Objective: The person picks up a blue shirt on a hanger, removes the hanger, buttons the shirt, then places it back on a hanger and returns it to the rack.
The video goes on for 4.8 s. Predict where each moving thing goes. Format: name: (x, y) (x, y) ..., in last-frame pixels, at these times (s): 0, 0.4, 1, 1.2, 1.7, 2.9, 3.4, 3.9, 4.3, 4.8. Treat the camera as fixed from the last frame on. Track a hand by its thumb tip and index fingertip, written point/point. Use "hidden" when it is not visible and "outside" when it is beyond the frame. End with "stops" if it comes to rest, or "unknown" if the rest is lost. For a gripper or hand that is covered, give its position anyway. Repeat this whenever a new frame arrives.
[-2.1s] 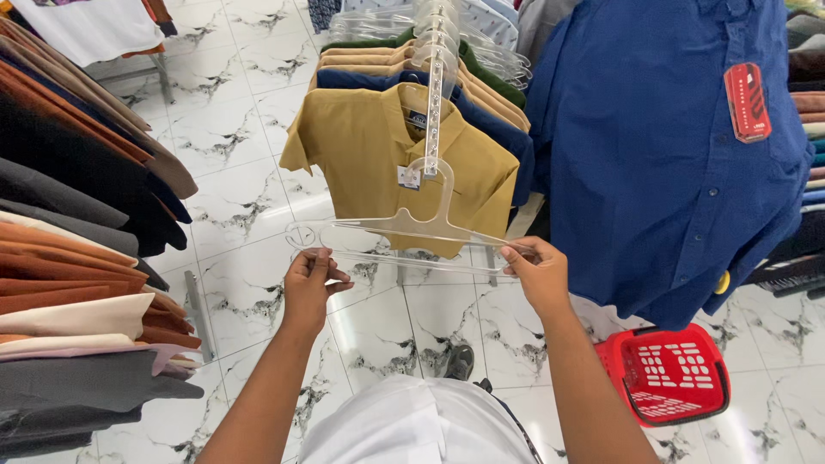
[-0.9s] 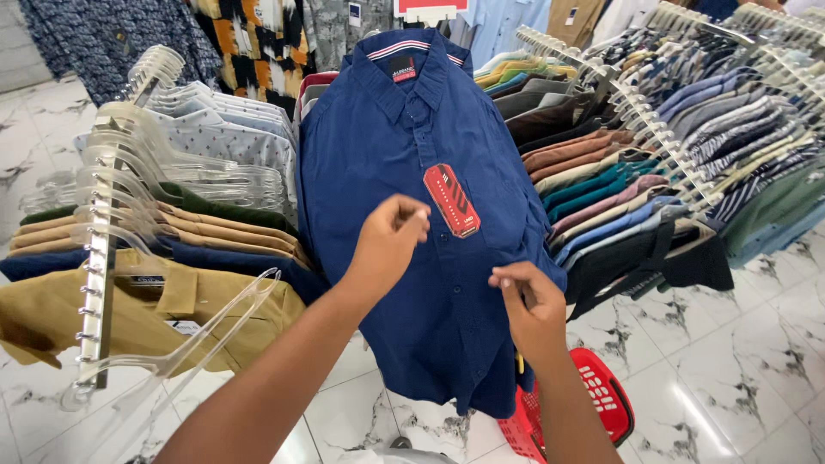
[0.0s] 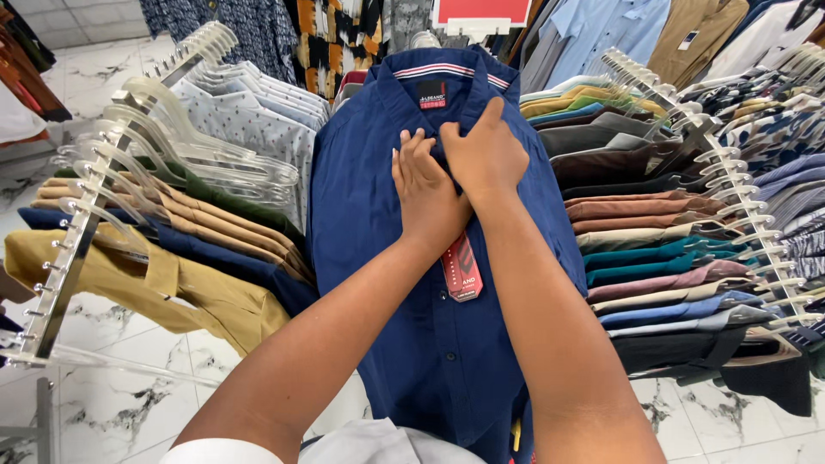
blue short-sleeved button-up shirt: (438, 245) (450, 256) (469, 354) outside outside outside outside outside outside outside
left hand: (475, 182)/(436, 143) (457, 197)/(423, 162) (338, 397)/(360, 400) outside outside unknown
right hand: (454, 125)/(494, 108) (498, 166)/(509, 159) outside outside outside outside outside outside outside outside

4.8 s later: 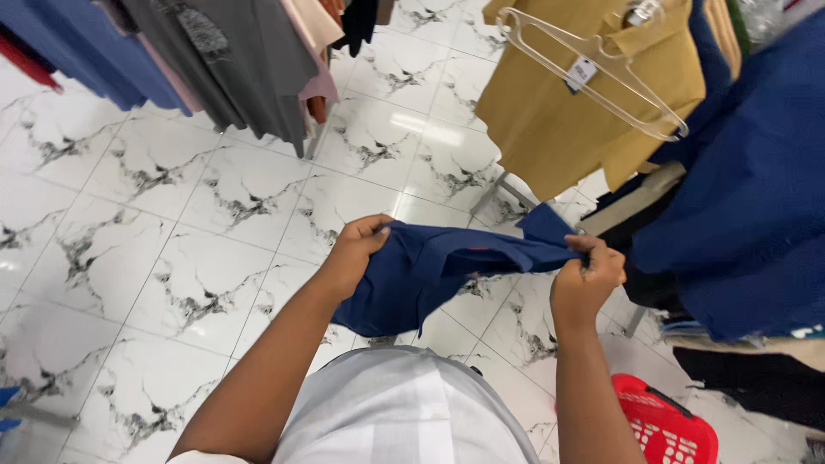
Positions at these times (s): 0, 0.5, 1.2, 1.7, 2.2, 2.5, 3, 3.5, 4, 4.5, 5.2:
clear plastic hanger: (596, 67) (596, 67) (596, 67) (596, 67) (590, 76) (586, 73) (562, 130) (540, 134) (497, 154) (505, 158) (517, 136)
blue short-sleeved button-up shirt: (438, 264) (497, 271) (494, 266) (542, 208) (531, 122) (504, 105) (464, 97) (482, 69) (497, 87) (497, 119) (488, 59)
left hand: (390, 231)/(405, 229) (479, 252)/(495, 252) (452, 229)/(449, 212) (502, 171)/(516, 166) (500, 91)/(504, 83) (477, 67)/(471, 60) (434, 27)/(422, 34) (464, 30)/(454, 37) (483, 61)/(475, 66) (512, 105)/(501, 106) (495, 54)/(507, 12)
right hand: (585, 263)/(567, 240) (577, 267)/(575, 254) (535, 269)/(522, 242) (587, 211)/(581, 186) (633, 130)/(651, 110) (636, 116)/(631, 117) (631, 162)/(623, 162) (595, 182)/(587, 182) (525, 209)/(514, 198) (518, 198)/(509, 188) (531, 186)/(523, 174)

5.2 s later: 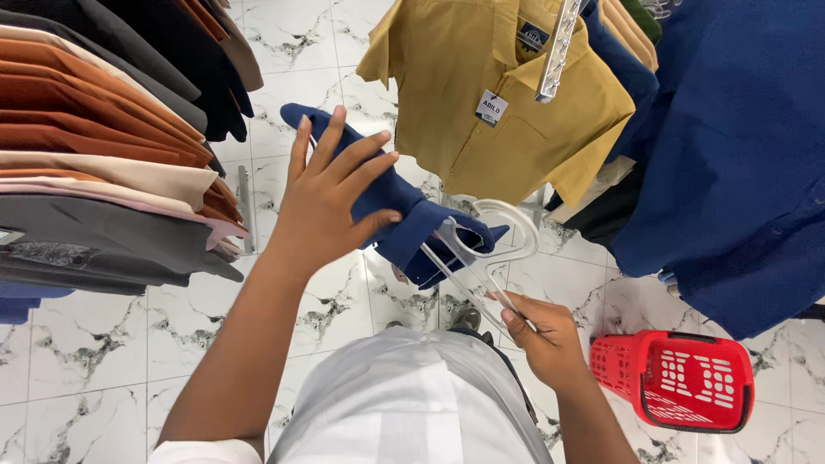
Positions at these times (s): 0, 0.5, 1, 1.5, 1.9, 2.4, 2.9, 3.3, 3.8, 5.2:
clear plastic hanger: (467, 262) (485, 264) (439, 228) (444, 228) (446, 208) (451, 228) (366, 197) (380, 326) (445, 231) (495, 147)
blue short-sleeved button-up shirt: (400, 219) (385, 251) (393, 266) (445, 252) (441, 253) (434, 254) (382, 226) (351, 270) (428, 281) (489, 183)
left hand: (404, 210)/(396, 156) (390, 218)/(377, 206) (343, 207)/(343, 201) (348, 205)/(349, 204) (353, 208)/(373, 209) (368, 208)/(375, 216) (279, 199)/(285, 174) (338, 352)/(329, 353) (376, 241)/(369, 225) (351, 159)/(359, 133)
right hand: (506, 314)/(491, 295) (529, 265)/(530, 243) (523, 260)/(526, 244) (582, 270)/(566, 236) (525, 283)/(525, 248) (520, 270)/(528, 220) (477, 176)/(442, 150) (434, 312)/(424, 314) (528, 238)/(516, 225) (627, 198)/(625, 202)

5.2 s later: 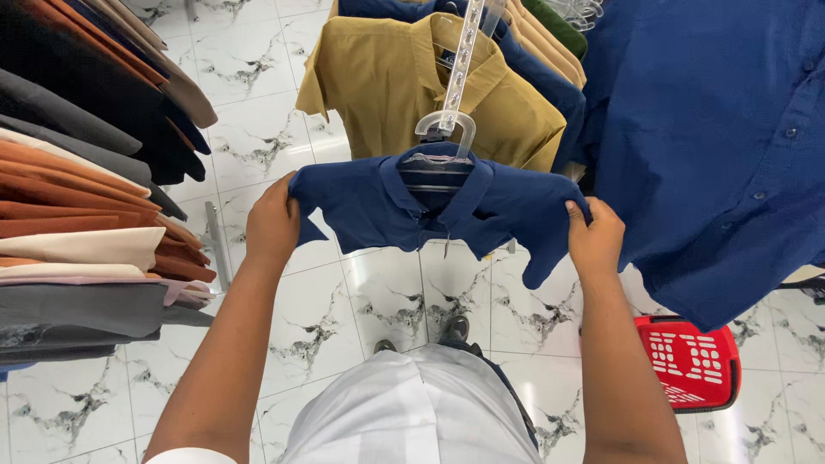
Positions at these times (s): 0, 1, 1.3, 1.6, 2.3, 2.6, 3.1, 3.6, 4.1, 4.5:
blue short-sleeved button-up shirt: (436, 206) (424, 200) (432, 196) (450, 199) (453, 209) (457, 204) (458, 200) (440, 207) (434, 203) (421, 208)
left hand: (292, 199)/(297, 173) (423, 187)/(388, 187) (395, 187)/(393, 189) (403, 199)/(401, 198) (440, 164)/(439, 156) (436, 149)/(425, 172) (364, 179)/(365, 161) (278, 254)/(281, 245) (425, 198)/(412, 208) (401, 223)/(395, 210)
right hand: (574, 203)/(573, 208) (479, 185)/(477, 191) (484, 181)/(480, 188) (519, 172)/(533, 156) (500, 171)/(497, 161) (498, 172)/(495, 162) (550, 181)/(553, 171) (578, 222)/(586, 220) (425, 249)/(421, 256) (432, 234)/(443, 228)

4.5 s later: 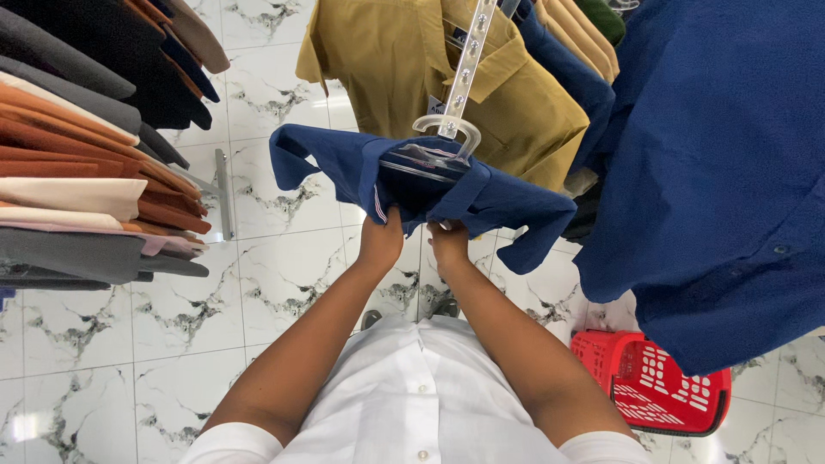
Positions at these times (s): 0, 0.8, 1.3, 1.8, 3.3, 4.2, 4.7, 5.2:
blue short-sleeved button-up shirt: (419, 191) (415, 207) (433, 215) (432, 210) (444, 226) stops
left hand: (392, 205)/(389, 190) (394, 232)/(381, 227) (410, 276)/(401, 275) (418, 285)/(415, 282) (456, 296)/(460, 292) (451, 288)/(454, 287) (450, 292)/(448, 281) (452, 298)/(453, 288)
right hand: (427, 219)/(441, 212) (424, 272)/(419, 276) (433, 280)/(428, 282) (437, 282)/(432, 284) (467, 305)/(466, 301) (467, 300)/(463, 296) (466, 301)/(463, 297) (464, 305)/(466, 303)

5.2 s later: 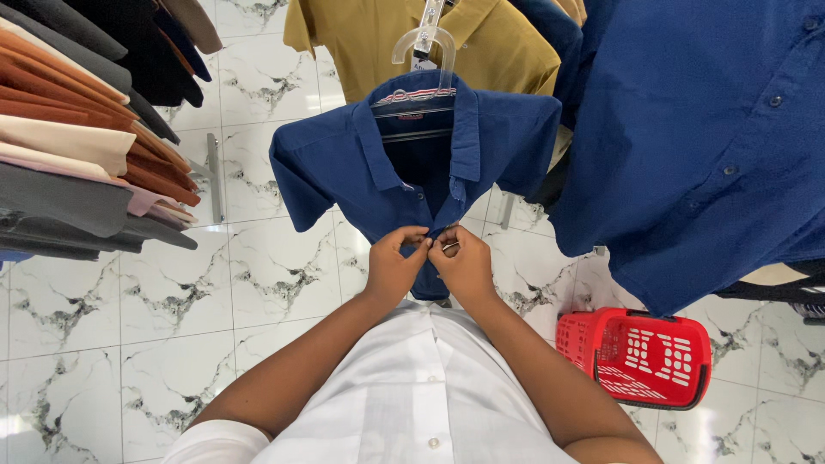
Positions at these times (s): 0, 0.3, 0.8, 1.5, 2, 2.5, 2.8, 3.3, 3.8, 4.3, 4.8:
blue short-sleeved button-up shirt: (415, 168) (415, 167) (414, 169) (411, 171) (404, 167) (416, 167) (422, 169) (415, 162) (407, 145) (411, 149) (410, 167)
left hand: (426, 240)/(427, 230) (425, 238)/(424, 228) (423, 238)/(419, 231) (411, 239)/(404, 235) (400, 225)/(388, 215) (395, 199)/(386, 211) (413, 214)/(411, 221) (419, 207)/(415, 205) (403, 181)/(400, 183) (410, 188)/(408, 190) (411, 214)/(410, 210)
right hand: (437, 245)/(439, 245) (435, 244)/(433, 245) (429, 243)/(433, 242) (440, 235)/(448, 231) (433, 228)/(432, 232) (437, 229)/(433, 228) (440, 213)/(435, 218) (437, 203)/(432, 205) (424, 190)/(424, 187) (427, 194)/(427, 190) (418, 217)/(424, 213)

